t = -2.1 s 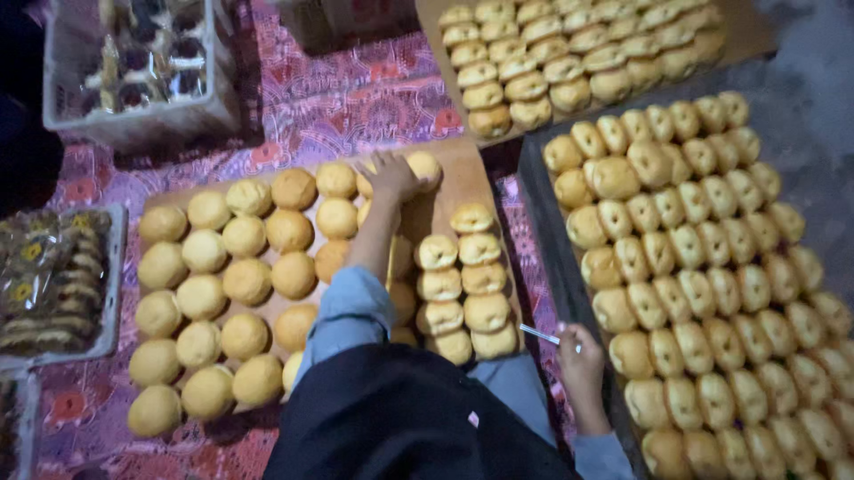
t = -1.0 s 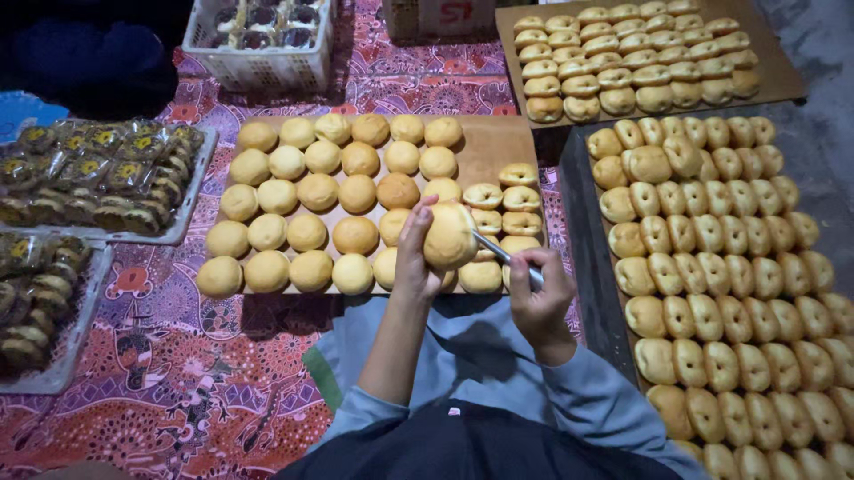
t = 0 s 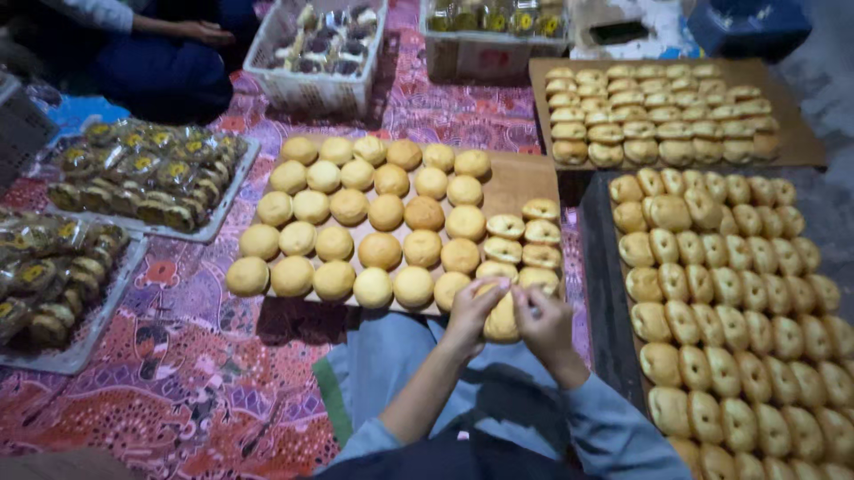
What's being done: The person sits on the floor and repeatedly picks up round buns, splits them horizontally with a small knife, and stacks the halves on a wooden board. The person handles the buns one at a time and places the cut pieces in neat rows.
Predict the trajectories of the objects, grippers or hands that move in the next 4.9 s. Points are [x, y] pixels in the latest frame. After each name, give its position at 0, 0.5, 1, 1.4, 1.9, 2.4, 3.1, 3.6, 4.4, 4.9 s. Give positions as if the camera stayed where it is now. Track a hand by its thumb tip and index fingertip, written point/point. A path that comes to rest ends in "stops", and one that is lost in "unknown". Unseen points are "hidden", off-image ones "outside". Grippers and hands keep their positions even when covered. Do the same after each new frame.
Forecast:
small knife: [528, 304] [536, 305] [538, 298] [531, 299] [529, 299] [585, 312] [603, 330] hidden hidden hidden
round golden bun: [499, 313] [502, 311] [504, 308] [502, 307] [499, 306] [506, 257] [555, 204] stops
wooden board with round buns: [404, 229] [404, 229] [404, 229] [404, 229] [404, 229] [404, 229] [404, 229] [410, 232] [407, 242] [430, 240]
left hand: [504, 284]/[508, 279] [505, 285]/[509, 283] [497, 281]/[503, 278] [495, 281]/[499, 278] [503, 294]/[499, 286] [504, 282]/[511, 244] [452, 209]/[456, 186] [234, 295]/[241, 293] [201, 259]/[228, 257] [244, 254]/[252, 261]
right hand: [518, 290]/[523, 297] [519, 296]/[517, 304] [528, 283]/[525, 299] [524, 283]/[523, 294] [524, 285]/[523, 292] [603, 300]/[597, 309] [607, 340]/[603, 337] [563, 306]/[555, 306] [563, 319]/[559, 319] [585, 338]/[583, 335]

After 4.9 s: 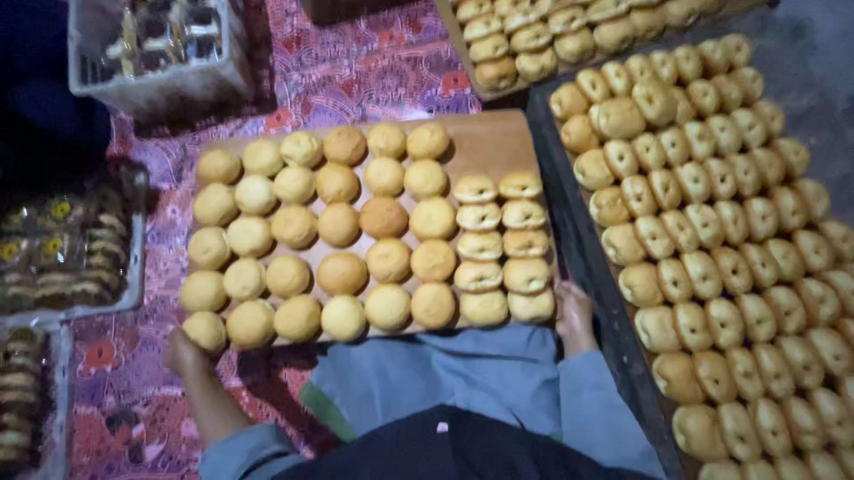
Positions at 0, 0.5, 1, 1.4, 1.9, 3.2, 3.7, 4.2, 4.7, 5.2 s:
wooden board with round buns: [370, 229] [383, 220] [393, 228] [393, 224] [395, 232] [389, 216] [383, 211] [391, 218] stops
left hand: [167, 326]/[184, 324] [194, 325]/[202, 324] [208, 329]/[217, 322] [213, 328]/[222, 325] [215, 324]/[217, 327] [229, 308]/[223, 315] [230, 309]/[212, 319] [255, 342]/[271, 345] [405, 350]/[348, 335] [406, 347]/[351, 332]
right hand: [555, 281]/[553, 279] [571, 265]/[567, 266] [576, 275]/[568, 280] [589, 268]/[579, 261] [546, 286]/[564, 266] [573, 248]/[561, 237] [530, 264]/[551, 235] [556, 279]/[554, 281] [501, 289]/[505, 290] [501, 296]/[509, 294]

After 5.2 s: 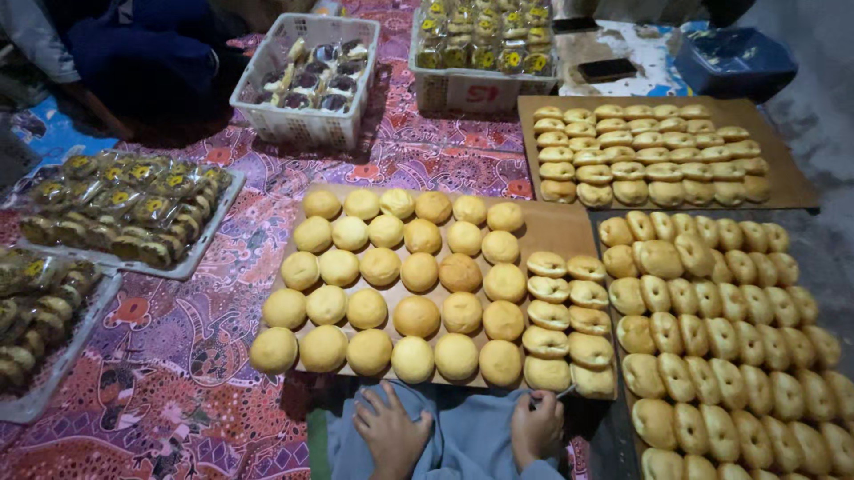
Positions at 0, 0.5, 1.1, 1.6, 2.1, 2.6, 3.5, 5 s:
small knife: [560, 393] [561, 388] [564, 392] [566, 386] [565, 406] [464, 394] [519, 407] [477, 429]
round golden bun: [500, 363] [500, 363] [500, 363] [500, 363] [500, 363] [500, 363] [500, 363] [431, 397]
left hand: [425, 413]/[379, 378] [422, 405]/[380, 373] [419, 416]/[375, 385] [417, 421]/[372, 392] [419, 432]/[372, 397] [431, 419]/[394, 387] [517, 374]/[490, 346] [405, 371]/[416, 363]
right hand: [526, 396]/[534, 396] [530, 393]/[539, 394] [529, 394]/[538, 395] [531, 395]/[539, 395] [531, 398]/[539, 397] [454, 422]/[458, 416] [524, 421]/[521, 410] [487, 428]/[486, 430]

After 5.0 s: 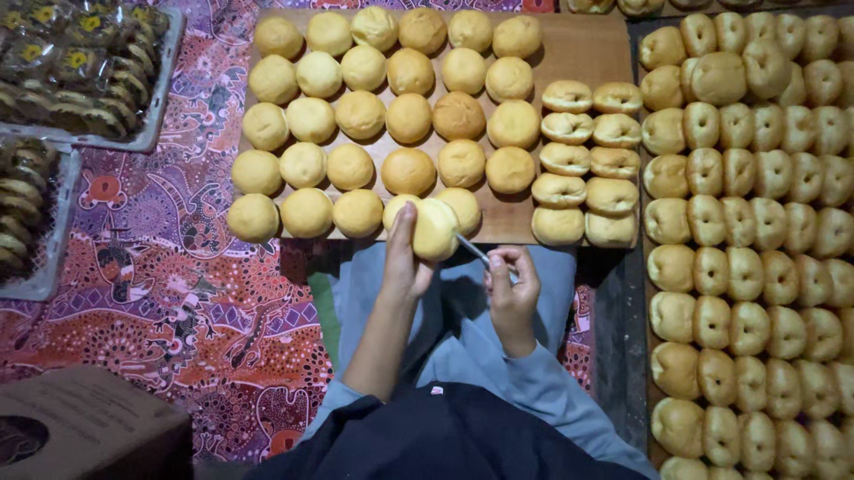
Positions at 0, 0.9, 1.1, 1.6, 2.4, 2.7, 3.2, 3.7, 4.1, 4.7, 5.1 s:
small knife: [482, 256] [495, 264] [491, 256] [478, 263] [463, 278] [478, 282] [488, 267] [484, 272] [482, 270] [469, 264] [468, 259]
round golden bun: [434, 229] [461, 246] [448, 239] [444, 251] [433, 278] [445, 281] [455, 262] [450, 270] [451, 271] [439, 273] [441, 261]
left hand: [405, 205]/[417, 198] [469, 230]/[459, 219] [451, 218]/[446, 210] [444, 236]/[445, 225] [431, 257]/[433, 255] [450, 262]/[452, 258] [457, 247]/[459, 248] [445, 245]/[454, 250] [442, 248]/[454, 255] [420, 255]/[432, 250] [421, 245]/[434, 241]
right hand: [492, 254]/[491, 256] [486, 242]/[488, 248] [499, 237]/[499, 247] [466, 241]/[468, 252] [449, 260]/[454, 272] [467, 262]/[468, 277] [484, 253]/[488, 266] [474, 251]/[475, 263] [473, 253]/[474, 262] [467, 244]/[468, 258] [464, 243]/[458, 248]

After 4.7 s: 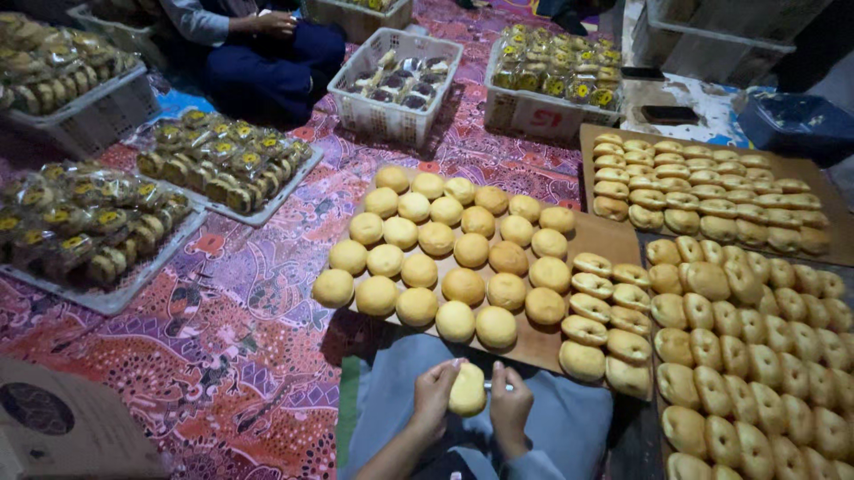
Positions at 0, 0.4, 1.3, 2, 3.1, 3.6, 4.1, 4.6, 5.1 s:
small knife: [496, 385] [499, 375] [500, 360] hidden [538, 394] [562, 404] [556, 393] [552, 385] [552, 383]
round golden bun: [466, 389] [471, 376] [469, 362] [466, 381] [415, 217] [540, 334] [553, 344] [546, 343] [546, 343]
round golden bun: [544, 305] [544, 305] [544, 305] [544, 305] [544, 305] [544, 305] [544, 305] [544, 305] [562, 284]
left hand: [456, 362]/[466, 363] [460, 351]/[471, 353] [459, 340]/[465, 337] [461, 360]/[465, 355] [434, 249]/[420, 197] [531, 352]/[554, 324] [548, 362]/[563, 339] [558, 313]/[546, 291] [554, 296]/[548, 267]
right hand: [498, 365]/[496, 380] [500, 358]/[491, 364] [493, 341]/[493, 349] [485, 351]/[486, 358] [553, 384]/[558, 397] [559, 397]/[563, 413] [560, 384]/[563, 400] [552, 376]/[556, 386] [550, 374]/[554, 386]

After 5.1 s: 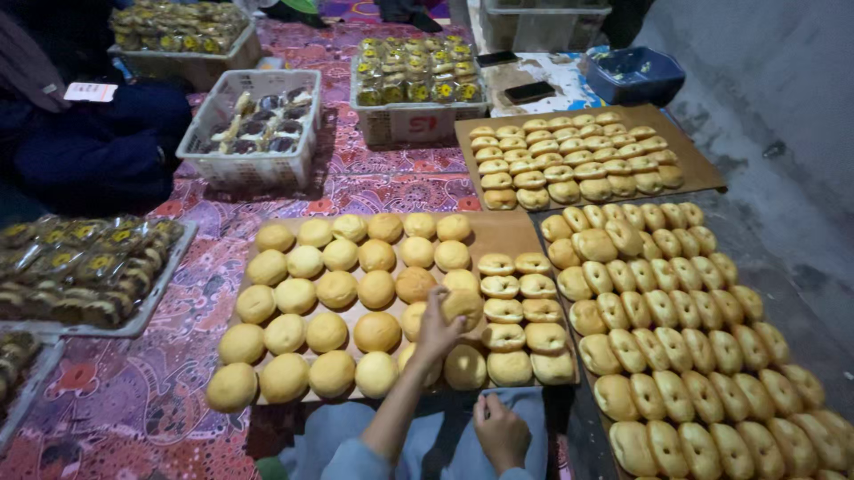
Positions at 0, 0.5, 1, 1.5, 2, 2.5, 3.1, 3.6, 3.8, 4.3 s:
small knife: [484, 408] [487, 405] [495, 411] [499, 405] [466, 393] [398, 394] [415, 401] [436, 399] [456, 384] [431, 377]
round golden bun: [462, 308] [313, 358] [346, 341] [346, 316] [338, 333] [348, 358] [380, 376] [409, 386] [427, 378] [417, 380]
left hand: [460, 319]/[446, 293] [272, 362]/[308, 338] [308, 343]/[329, 330] [302, 332]/[312, 307] [307, 334]/[307, 320] [307, 359]/[313, 330] [379, 372]/[372, 352] [388, 356]/[397, 348] [411, 353]/[417, 352] [394, 352]/[400, 350]
right hand: [480, 399]/[488, 410] [480, 396]/[487, 402] [483, 404]/[491, 413] [491, 391]/[497, 394] [476, 383]/[475, 381] [410, 394]/[413, 390] [397, 380]/[404, 387] [438, 374]/[440, 378] [441, 364]/[441, 374] [418, 361]/[420, 367]

